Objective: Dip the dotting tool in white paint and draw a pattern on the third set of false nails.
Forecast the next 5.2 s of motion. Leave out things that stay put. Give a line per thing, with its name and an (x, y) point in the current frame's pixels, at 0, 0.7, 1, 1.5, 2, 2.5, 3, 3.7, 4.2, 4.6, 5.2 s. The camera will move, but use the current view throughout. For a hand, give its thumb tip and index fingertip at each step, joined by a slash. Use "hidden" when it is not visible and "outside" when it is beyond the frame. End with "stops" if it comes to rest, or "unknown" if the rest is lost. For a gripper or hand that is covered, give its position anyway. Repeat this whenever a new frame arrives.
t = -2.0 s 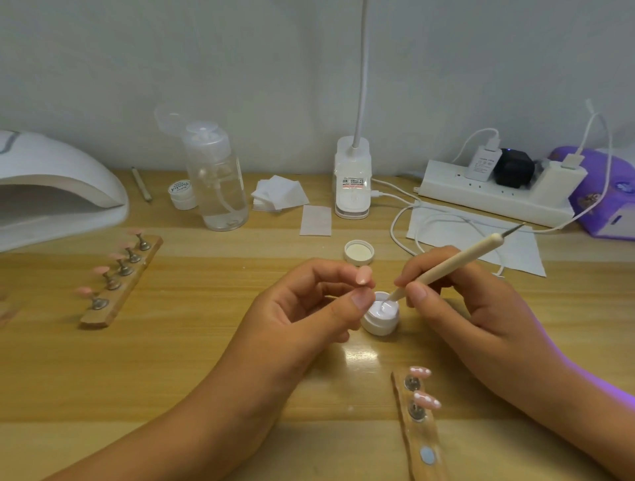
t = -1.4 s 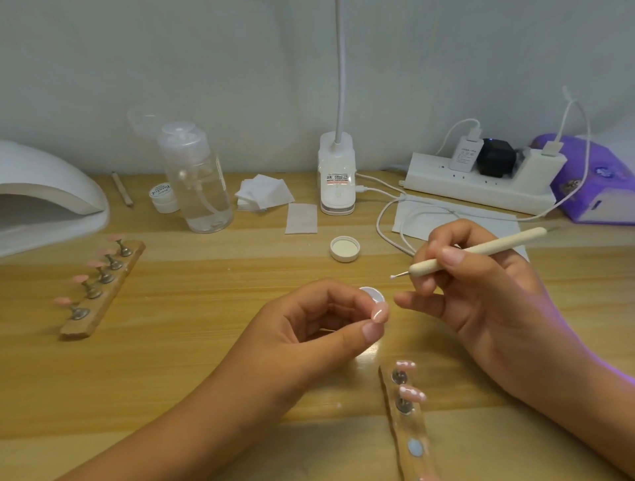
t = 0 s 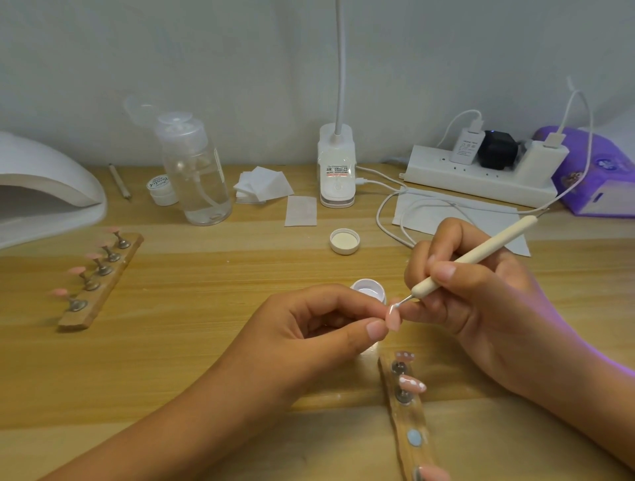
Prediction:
cream dotting tool: (474, 256) (474, 256) (473, 257) (472, 258) (473, 254) (454, 238) (427, 251) (477, 239) (479, 255) (477, 258) (473, 260)
pink false nail on metal holder: (393, 317) (393, 315) (393, 316) (393, 317) (396, 320) (383, 300) (342, 259) (367, 284) (385, 303) stops
left hand: (392, 335)/(405, 328) (388, 334)/(404, 327) (389, 335)/(405, 328) (389, 334)/(405, 329) (392, 337)/(404, 329) (385, 323)/(393, 310) (343, 279)/(353, 264) (368, 302)/(376, 292) (379, 323)/(395, 315) stops
right hand: (432, 276)/(441, 278) (433, 273)/(441, 279) (432, 274)/(442, 278) (431, 275)/(441, 279) (434, 268)/(443, 276) (405, 261)/(397, 251) (390, 277)/(371, 275) (432, 252)/(437, 245) (438, 268)/(442, 275) (434, 273)/(442, 280) (428, 277)/(437, 281)

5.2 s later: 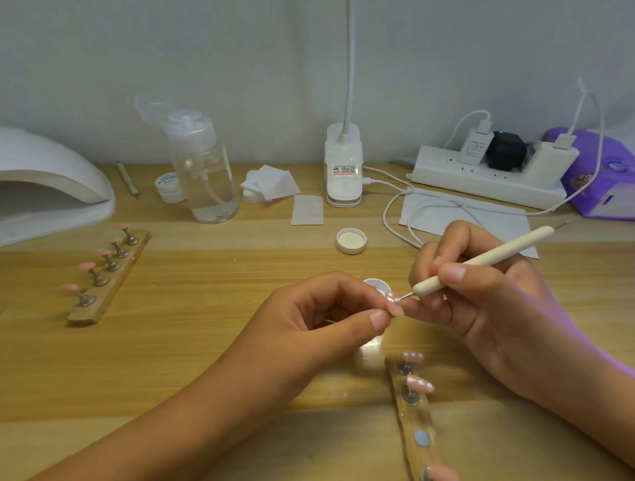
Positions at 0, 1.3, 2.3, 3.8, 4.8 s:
cream dotting tool: (483, 261) (483, 260) (483, 259) (439, 257) (500, 252)
pink false nail on metal holder: (394, 305) (393, 305) (395, 305) (359, 266) (380, 287)
left hand: (388, 324)/(406, 318) (388, 324)/(405, 315) (389, 324)/(405, 318) (355, 282)/(372, 274) (379, 309)/(389, 297)
right hand: (438, 277)/(447, 282) (442, 277)/(448, 282) (442, 274)/(448, 280) (390, 283)/(382, 288) (435, 265)/(458, 265)

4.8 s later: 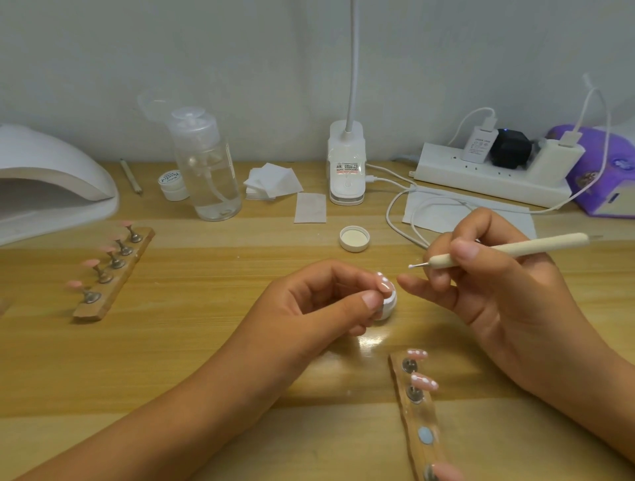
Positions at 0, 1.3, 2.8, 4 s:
cream dotting tool: (506, 250) (502, 269) stops
left hand: (384, 306)/(394, 295) (385, 314)/(400, 312) stops
right hand: (440, 262)/(463, 263) (439, 279)/(457, 281) stops

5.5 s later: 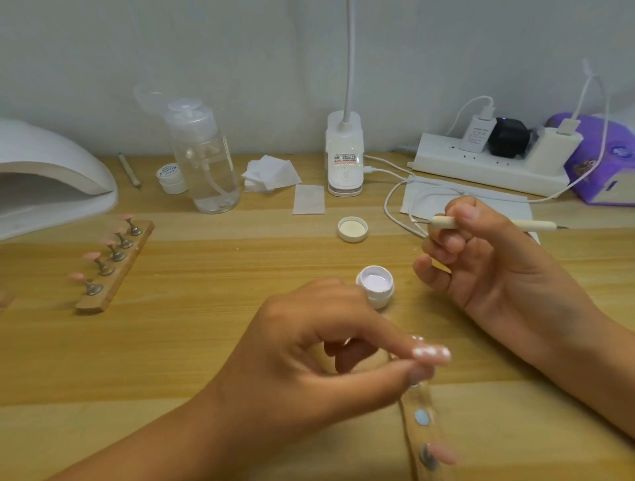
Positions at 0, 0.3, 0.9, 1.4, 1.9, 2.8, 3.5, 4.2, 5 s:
cream dotting tool: (493, 224) (490, 227) (471, 213) hidden hidden (472, 213) (477, 225) (485, 245) (480, 248)
pink false nail on metal holder: (431, 354) (444, 406) (431, 407) stops
pink false nail on metal holder: (440, 454) (440, 454) (440, 454) hidden hidden (364, 263) (387, 293) stops
left hand: (428, 370)/(434, 362) (437, 393)/(423, 395) (429, 439)/(435, 432) unknown
right hand: (453, 208)/(459, 226) (447, 212)/(457, 228) (427, 233)/(410, 222) unknown

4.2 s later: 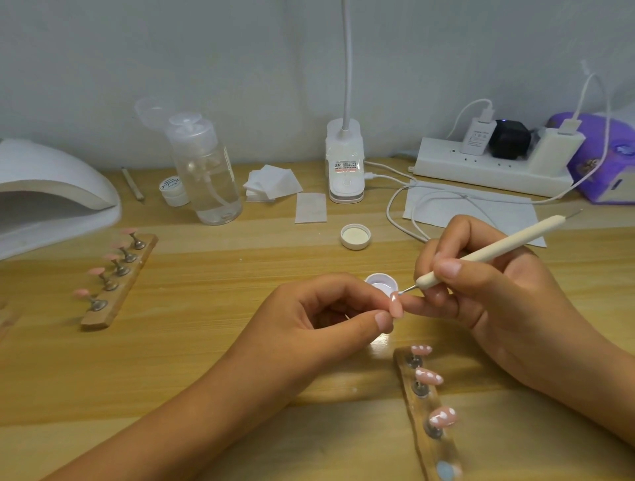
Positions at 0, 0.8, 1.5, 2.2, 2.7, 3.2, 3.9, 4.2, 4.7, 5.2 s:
cream dotting tool: (490, 252) (486, 255) (485, 255) (486, 254) (489, 254) (479, 223) (445, 248) (447, 246) (484, 225) (472, 240)
left hand: (397, 326)/(406, 319) (396, 326)/(406, 322) (393, 324)/(405, 322) (393, 326)/(406, 323) (397, 328)/(406, 323) (395, 323)/(406, 320) (397, 329)/(409, 331) (395, 328)/(407, 331) (392, 319)/(402, 313) (397, 320)/(403, 316)
right hand: (440, 273)/(447, 282) (434, 276)/(442, 283) (435, 278)/(441, 282) (435, 277)/(441, 281) (439, 275)/(446, 279) (430, 236)/(414, 237) (400, 269)/(390, 277) (397, 265)/(392, 272) (444, 250)/(446, 246) (423, 289)/(440, 271)

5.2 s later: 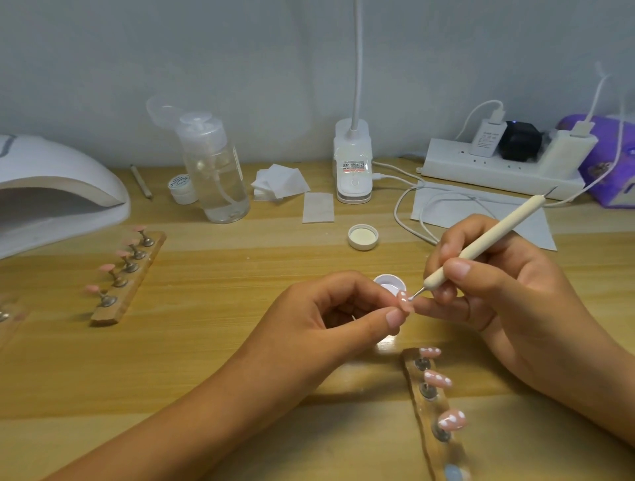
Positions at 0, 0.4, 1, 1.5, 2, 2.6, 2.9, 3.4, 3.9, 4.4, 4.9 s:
cream dotting tool: (484, 242) (484, 241) (483, 242) (484, 242) (483, 243) (491, 234) (464, 249) (454, 256) (492, 227) (478, 246) (475, 248)
pink false nail on metal holder: (405, 301) (405, 301) (405, 302) (405, 302) (406, 302) (407, 305) (412, 316) (413, 313) (404, 303) stops
left hand: (407, 321)/(413, 318) (404, 321)/(415, 316) (404, 322)/(415, 317) (404, 321)/(414, 315) (405, 322)/(414, 316) (406, 326)/(418, 321) (410, 332)/(423, 329) (409, 330)/(420, 327) (410, 330)/(414, 322) (402, 327)/(408, 327) (405, 327)/(408, 327)
right hand: (434, 291)/(451, 273) (431, 279)/(450, 271) (448, 278)/(450, 271) (450, 275)/(447, 270) (450, 276)/(448, 271) (458, 258)/(455, 256) (415, 271)/(406, 270) (416, 280)/(403, 276) (454, 242)/(456, 241) (447, 275)/(449, 272) (440, 289)/(446, 275)

